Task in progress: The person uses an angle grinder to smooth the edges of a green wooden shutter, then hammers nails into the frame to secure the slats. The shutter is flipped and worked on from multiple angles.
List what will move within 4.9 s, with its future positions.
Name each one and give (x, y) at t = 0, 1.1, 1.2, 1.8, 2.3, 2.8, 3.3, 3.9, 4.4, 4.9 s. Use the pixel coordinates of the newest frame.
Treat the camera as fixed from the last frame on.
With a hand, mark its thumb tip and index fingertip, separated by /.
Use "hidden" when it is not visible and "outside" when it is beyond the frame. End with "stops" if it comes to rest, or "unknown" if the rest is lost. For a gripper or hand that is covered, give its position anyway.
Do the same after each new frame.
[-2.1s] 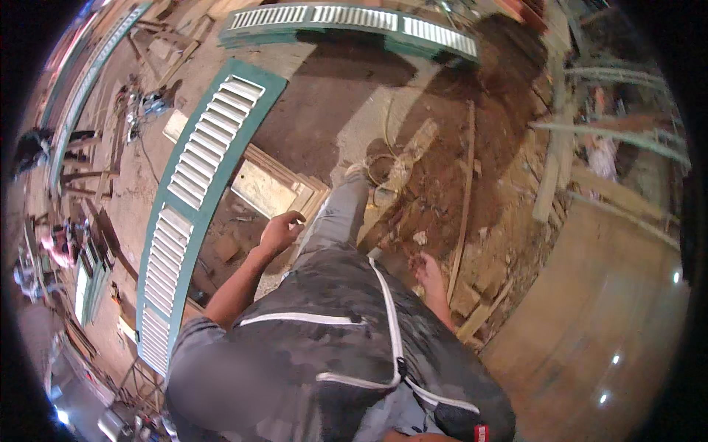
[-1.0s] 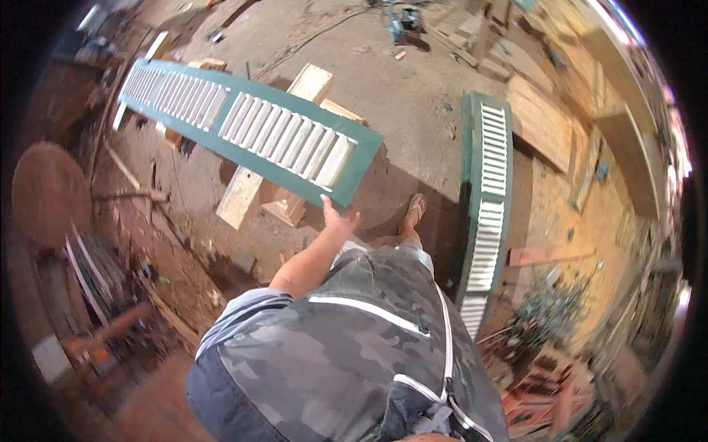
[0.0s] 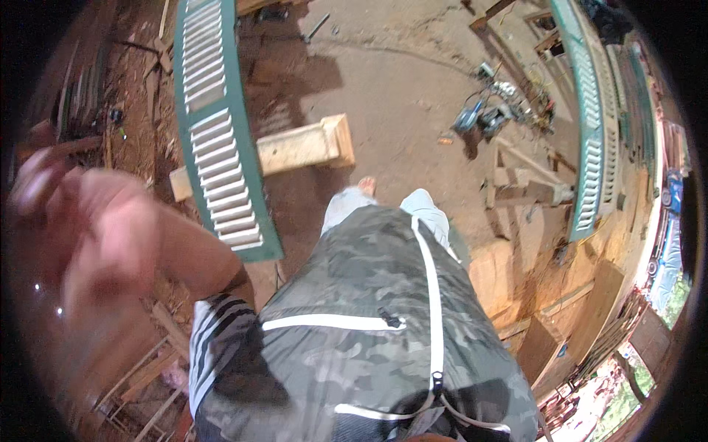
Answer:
green wooden shutter with white slats: (210, 110) (210, 110) (210, 110) (210, 110) (210, 110) (210, 110) (210, 110) (220, 36) (221, 29) (200, 10)
metal claw hammer: hidden hidden hidden (289, 55) (282, 58) (279, 33) outside outside outside outside
left hand: (108, 216)/(86, 181) outside outside (232, 9)/(208, 11) (231, 9)/(205, 14) (233, 10)/(210, 13) (238, 17)/(217, 13) (230, 46)/(246, 33) (239, 22)/(258, 21) outside/(202, 9)
right hand: (454, 264)/(454, 265) (412, 8)/(414, 12) (389, 20)/(393, 23) (301, 53)/(301, 50) (296, 61)/(296, 57) (289, 33)/(293, 31) outside outside outside outside

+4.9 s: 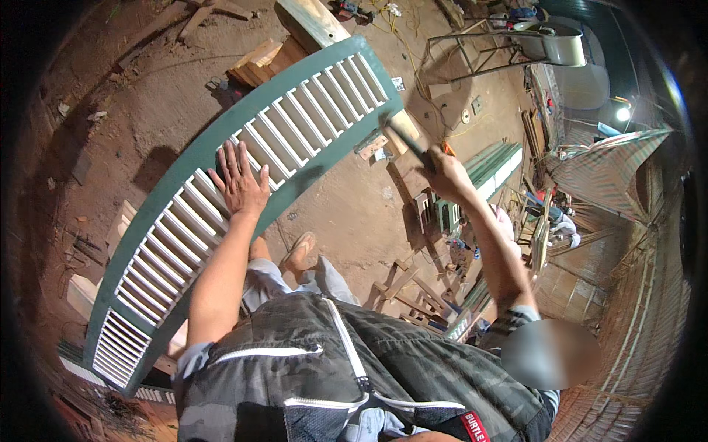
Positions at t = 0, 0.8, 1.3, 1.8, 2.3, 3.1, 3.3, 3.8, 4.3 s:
green wooden shutter with white slats: (232, 182) (236, 176) (228, 173) (227, 170) (228, 166) (227, 166) (222, 170) (224, 167) (227, 162)
metal claw hammer: (406, 139) (398, 161) (424, 130) (493, 140) (384, 167) (383, 170) (468, 138) (505, 156) (393, 155)
left hand: (268, 165)/(246, 139) (260, 165)/(245, 139) (253, 161)/(240, 136) stops
right hand: (421, 169)/(434, 163) (405, 186)/(415, 186) (419, 165)/(420, 162) (423, 166)/(426, 168) (394, 187)/(399, 190) (388, 188)/(394, 189) (439, 176)/(436, 172) (432, 164)/(430, 164) (402, 169)/(406, 173)

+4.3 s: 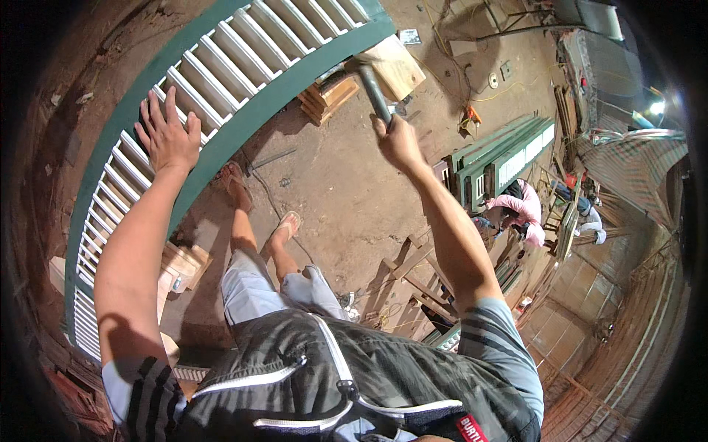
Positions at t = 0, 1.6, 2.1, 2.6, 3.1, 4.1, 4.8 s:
green wooden shutter with white slats: (175, 130) (161, 148) (165, 132) (166, 125) (168, 117) (166, 102) (164, 102)
metal claw hammer: (375, 93) (503, 129) (436, 124) (373, 138) (325, 195) (292, 106) (303, 114)
right hand: (387, 110)/(396, 118) (404, 130)/(398, 134) (379, 130)/(383, 136) (362, 168)/(362, 179) (316, 199)/(310, 213) (271, 122)/(258, 137) (273, 123)/(256, 138)

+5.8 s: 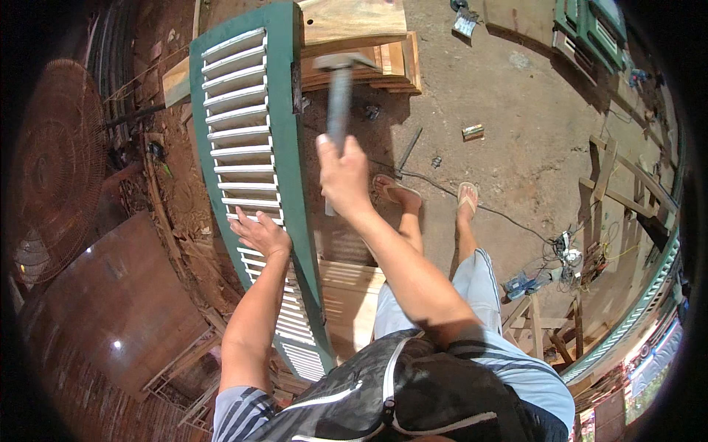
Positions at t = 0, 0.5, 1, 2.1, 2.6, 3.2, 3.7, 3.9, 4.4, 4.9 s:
metal claw hammer: (338, 106) (314, 119) (354, 97) (325, 100) (341, 108) (343, 98) (319, 95) (320, 89) (351, 117) (318, 90)
right hand: (320, 138)/(327, 154) (310, 150)/(323, 157) (329, 120)/(333, 136) (317, 128)/(327, 138) (321, 139)/(330, 151) (323, 127)/(334, 127) (303, 127)/(323, 114) (309, 122)/(328, 110) (356, 165)/(365, 137) (305, 129)/(329, 102)

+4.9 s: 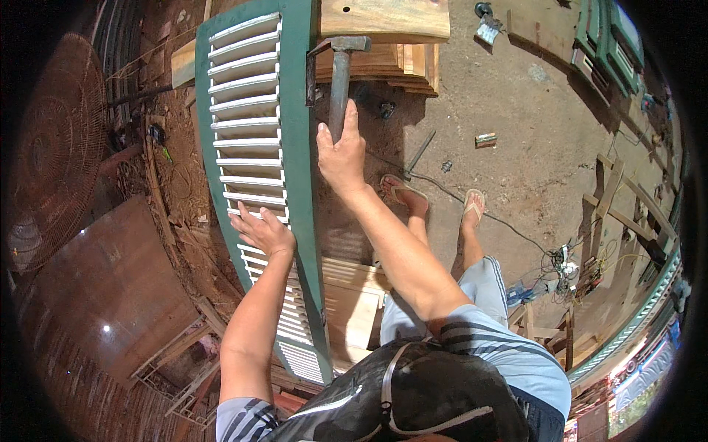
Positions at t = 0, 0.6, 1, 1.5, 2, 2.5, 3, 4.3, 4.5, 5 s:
metal claw hammer: (340, 86) (355, 81) (357, 95) (360, 113) (353, 98) (378, 97) (378, 90) (344, 104) (346, 100) (349, 111)
right hand: (324, 126)/(350, 100) (341, 121)/(354, 95) (341, 137)/(356, 110) (346, 153)/(359, 129) (331, 140)/(346, 120) (409, 146)/(401, 111) (380, 129)/(394, 114) (363, 130)/(364, 86) (360, 132)/(362, 89) (363, 146)/(367, 106)

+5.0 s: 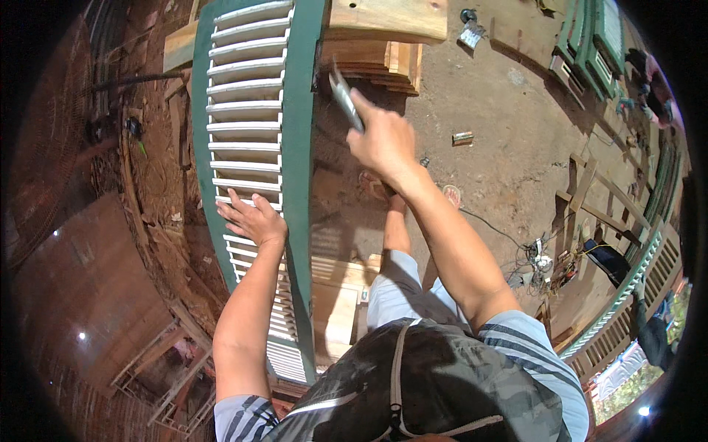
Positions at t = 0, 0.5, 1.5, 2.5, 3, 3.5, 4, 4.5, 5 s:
green wooden shutter with white slats: (250, 183) (261, 214) (205, 235) (203, 234) (198, 236) stops
metal claw hammer: (346, 102) (454, 221) outside (186, 22) (175, 46) (167, 48) (137, 43) (171, 21) (182, 62)
left hand: (256, 196)/(228, 192) (321, 251)/(275, 238) (221, 292)/(196, 262) (218, 297)/(197, 265) (212, 298)/(194, 266) (212, 295)/(196, 264) (210, 295)/(196, 267) (207, 292)/(191, 262) (212, 292)/(192, 259)
right hand: (358, 135)/(364, 98) (453, 246)/(455, 241) (261, 24)/(302, 43) (203, 28)/(221, 9) (196, 34)/(214, 13) (191, 37)/(206, 19) (176, 37)/(175, 15) (196, 33)/(215, 9) (207, 67)/(239, 55)

